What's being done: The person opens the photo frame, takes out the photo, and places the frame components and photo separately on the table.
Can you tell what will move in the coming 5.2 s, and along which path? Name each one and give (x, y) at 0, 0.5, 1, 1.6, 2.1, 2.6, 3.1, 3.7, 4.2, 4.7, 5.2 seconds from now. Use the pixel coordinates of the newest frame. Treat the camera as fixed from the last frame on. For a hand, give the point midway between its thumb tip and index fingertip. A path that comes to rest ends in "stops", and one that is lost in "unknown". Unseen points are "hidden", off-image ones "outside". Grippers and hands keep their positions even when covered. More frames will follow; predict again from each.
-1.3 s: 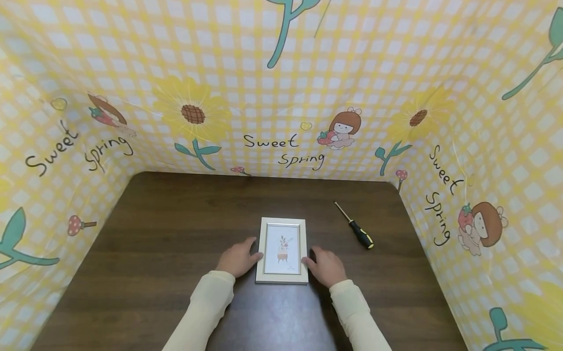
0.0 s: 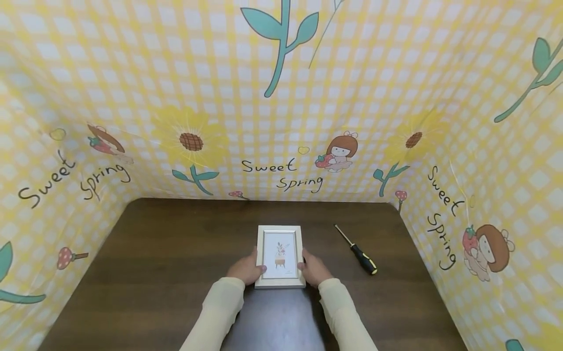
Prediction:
right hand: (290, 256) (287, 252) (285, 258) (286, 255) (287, 254) (288, 267) stops

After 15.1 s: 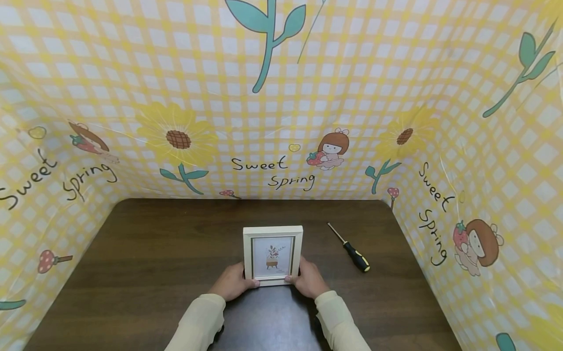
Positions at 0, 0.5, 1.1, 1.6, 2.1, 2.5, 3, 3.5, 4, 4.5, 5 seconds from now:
right hand: (278, 268) (278, 270) (278, 273) (277, 276) (277, 276) (277, 277) (276, 275) (276, 276) (275, 278) stops

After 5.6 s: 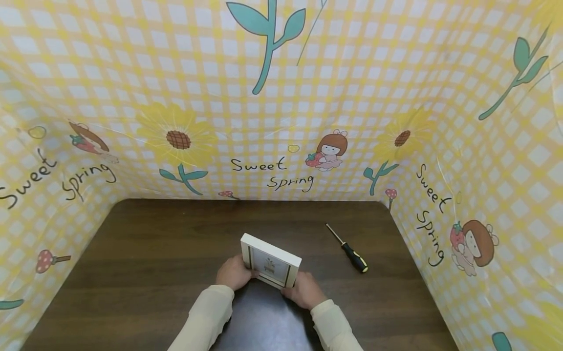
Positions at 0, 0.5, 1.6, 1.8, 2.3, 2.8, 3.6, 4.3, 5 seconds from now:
right hand: (272, 282) (270, 282) (267, 286) (267, 286) (265, 291) (266, 291) (267, 294) (267, 296) (266, 300)

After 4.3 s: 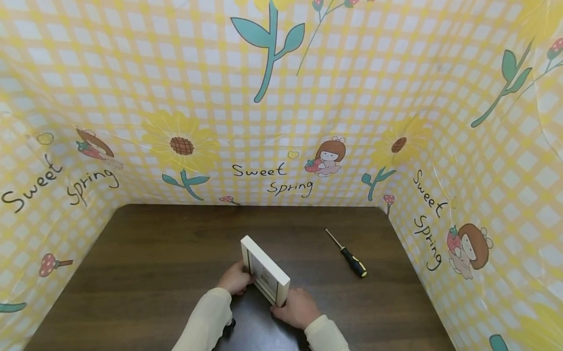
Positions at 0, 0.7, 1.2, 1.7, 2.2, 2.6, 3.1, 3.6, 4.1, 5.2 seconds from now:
white photo frame with plant picture: (265, 273) (264, 273) (264, 274) (263, 274) (262, 275) (261, 275) (259, 277) (257, 278) (257, 278) (253, 280)
right hand: (267, 300) (266, 304) (265, 306) (265, 310) (262, 312) (261, 314) (258, 315) (256, 319) (254, 319) (246, 322)

